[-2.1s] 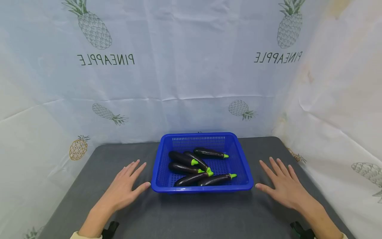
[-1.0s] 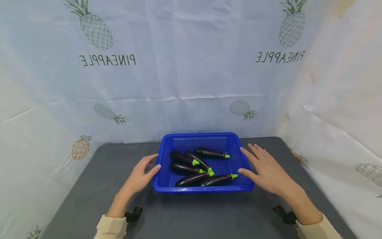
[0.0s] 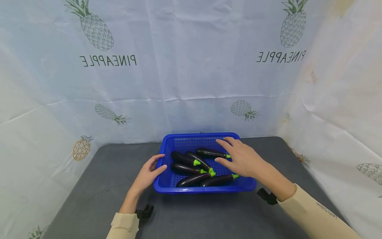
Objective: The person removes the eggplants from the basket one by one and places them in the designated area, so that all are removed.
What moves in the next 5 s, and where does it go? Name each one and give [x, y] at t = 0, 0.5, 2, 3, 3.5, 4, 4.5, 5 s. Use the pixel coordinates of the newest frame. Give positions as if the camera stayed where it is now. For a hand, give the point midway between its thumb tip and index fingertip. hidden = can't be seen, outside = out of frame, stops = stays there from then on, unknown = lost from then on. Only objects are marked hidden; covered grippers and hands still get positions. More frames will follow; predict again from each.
dark purple eggplant: [184, 159] [184, 159] [178, 157] [180, 161] [186, 159] [194, 158] [203, 159] [219, 156]
right hand: [217, 151] [206, 151] [180, 155] [185, 162] [191, 158] [199, 158] [211, 158] [228, 157]

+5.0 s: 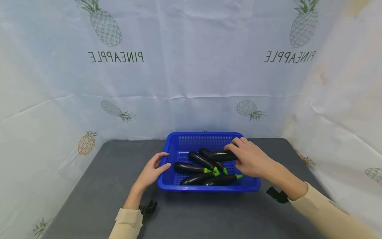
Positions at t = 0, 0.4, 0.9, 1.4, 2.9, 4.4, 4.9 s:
dark purple eggplant: [224, 155] [238, 154] [258, 148] [269, 152] [263, 166] [264, 170] [267, 172]
right hand: [233, 156] [247, 156] [266, 152] [276, 155] [262, 166] [261, 172] [265, 162]

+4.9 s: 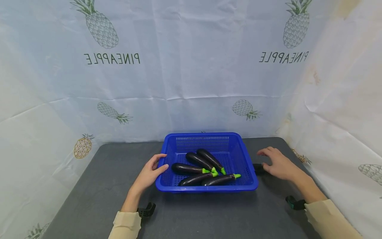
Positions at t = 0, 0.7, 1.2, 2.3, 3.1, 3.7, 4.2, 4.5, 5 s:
dark purple eggplant: [219, 180] [219, 180] [219, 180] [219, 180] [212, 179] [211, 178] [213, 170] [217, 165] [226, 161]
right hand: [262, 161] [252, 154] [237, 159] [214, 173] [214, 179] [211, 181] [213, 173] [217, 169] [227, 164]

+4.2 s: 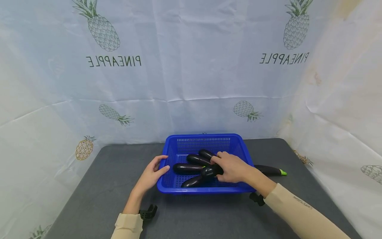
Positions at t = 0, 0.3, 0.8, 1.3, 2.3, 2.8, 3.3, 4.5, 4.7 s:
dark purple eggplant: [214, 171] [218, 166] [227, 162] [244, 159] [271, 165] [271, 175] [269, 180] stops
right hand: [214, 174] [218, 170] [228, 165] [246, 163] [273, 168] [271, 179] [268, 183] stops

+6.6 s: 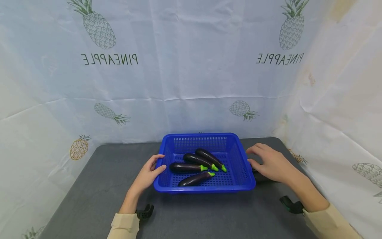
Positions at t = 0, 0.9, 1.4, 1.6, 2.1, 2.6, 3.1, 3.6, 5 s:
dark purple eggplant: [210, 158] [210, 158] [210, 158] [210, 158] [202, 154] [200, 155] [201, 154] [201, 151] [239, 139]
right hand: [250, 160] [215, 143] [203, 144] [202, 147] [201, 151] [202, 154] [201, 153] [202, 151] [239, 140]

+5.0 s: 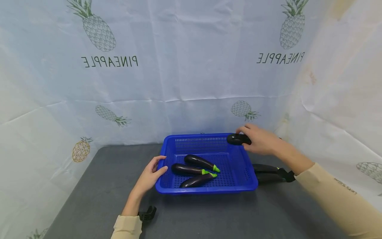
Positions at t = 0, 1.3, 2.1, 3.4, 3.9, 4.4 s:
dark purple eggplant: [241, 139] [257, 154] [256, 160] [263, 161] stops
right hand: [241, 140] [256, 156] [255, 160] [254, 152] [245, 161] [242, 164]

